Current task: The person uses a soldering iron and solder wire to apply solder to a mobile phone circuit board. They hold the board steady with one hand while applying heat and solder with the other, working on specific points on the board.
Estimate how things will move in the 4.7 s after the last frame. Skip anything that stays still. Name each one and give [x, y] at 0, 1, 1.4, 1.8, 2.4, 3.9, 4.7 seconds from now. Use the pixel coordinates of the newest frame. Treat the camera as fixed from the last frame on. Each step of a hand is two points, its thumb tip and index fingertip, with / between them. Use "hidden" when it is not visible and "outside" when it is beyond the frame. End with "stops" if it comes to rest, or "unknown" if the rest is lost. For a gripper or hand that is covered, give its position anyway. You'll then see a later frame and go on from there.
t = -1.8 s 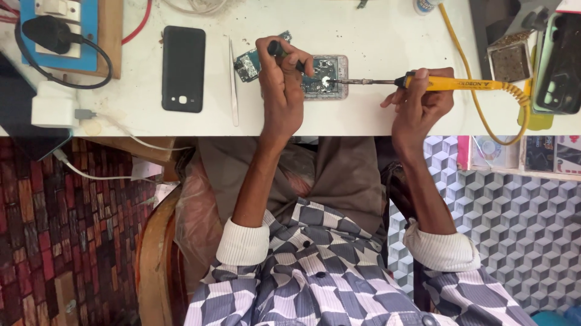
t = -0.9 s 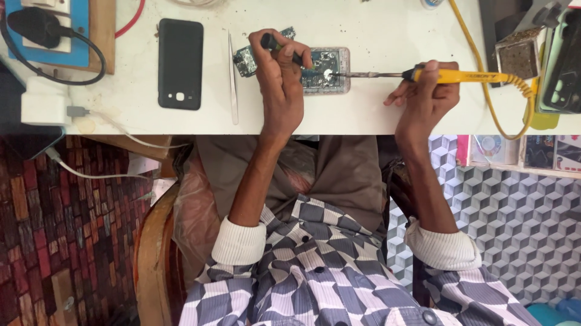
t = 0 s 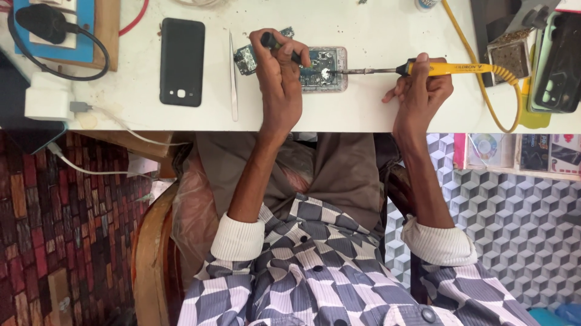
yellow soldering iron: [434, 69] [447, 75] [443, 69] [441, 69] [435, 66] [436, 67] [430, 67]
right hand: [426, 56]/[415, 72] [446, 63]/[428, 70] [441, 59]/[426, 63] [437, 57]/[423, 67] [429, 55]/[417, 64] [432, 54]/[419, 62] [421, 57]/[405, 60]

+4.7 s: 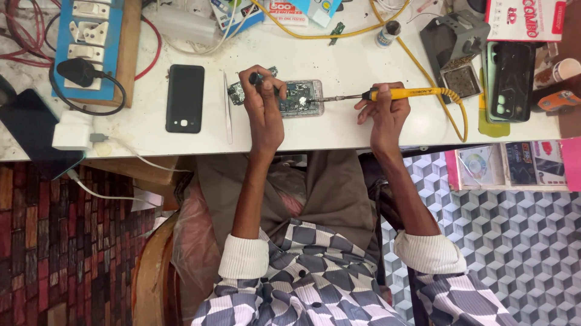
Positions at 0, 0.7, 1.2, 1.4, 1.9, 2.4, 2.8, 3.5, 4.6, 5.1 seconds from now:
left hand: [265, 80]/[271, 77] [263, 84]/[268, 76] [262, 83]/[266, 75] [262, 84]/[267, 79] [264, 85]/[265, 83] [264, 86]/[265, 86] [265, 87]/[266, 87] stops
right hand: [387, 85]/[375, 89] [384, 83]/[373, 88] [380, 82]/[373, 92] [378, 80]/[372, 92] [384, 78]/[373, 88] [380, 78]/[371, 89] [376, 78]/[369, 89] [377, 75]/[374, 82] [384, 75]/[374, 85] [384, 74]/[374, 86]

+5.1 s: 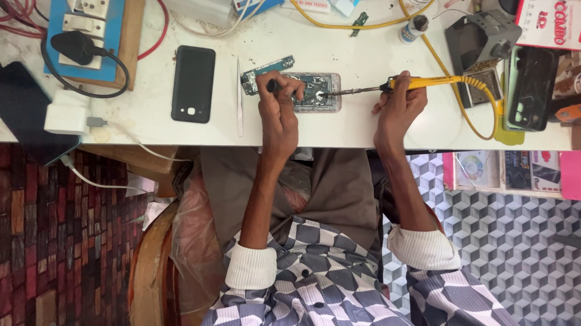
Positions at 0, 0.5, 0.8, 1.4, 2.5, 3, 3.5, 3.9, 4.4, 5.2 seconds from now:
yellow soldering iron: [414, 82] [418, 80] [418, 79] [427, 81] [427, 92] [434, 93] [431, 92] [421, 92] stops
dark-handled screwdriver: [282, 90] [280, 90] [281, 90] [280, 87] [282, 87] [300, 75] [289, 76] stops
left hand: [286, 83]/[286, 85] [285, 83]/[285, 84] [286, 84]/[285, 86] [285, 82]/[285, 83] [288, 81]/[290, 79] [309, 66]/[306, 63] [292, 69]/[294, 63] [288, 73]/[292, 66] stops
right hand: [407, 72]/[394, 84] [413, 70]/[401, 80] [413, 70]/[401, 79] [421, 71]/[408, 82] [419, 84]/[409, 90] [427, 83]/[414, 88] [423, 83]/[412, 88] [412, 84]/[404, 88] stops

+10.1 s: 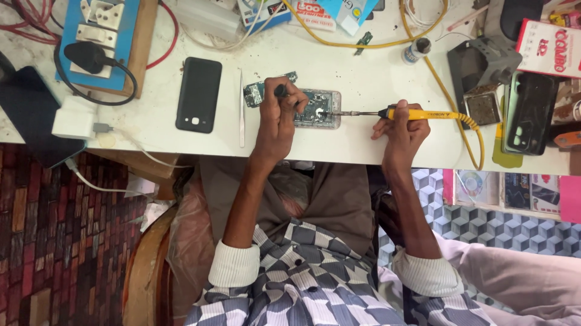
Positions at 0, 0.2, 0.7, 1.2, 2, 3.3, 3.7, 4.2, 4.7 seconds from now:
yellow soldering iron: [413, 114] [418, 115] [423, 123] [423, 124] [424, 123] [424, 125] [422, 121] stops
right hand: [405, 102]/[394, 115] [411, 103]/[397, 115] [419, 109]/[405, 121] [419, 110]/[406, 120] [420, 110]/[406, 117] [419, 110]/[407, 121] [417, 108]/[404, 116] stops

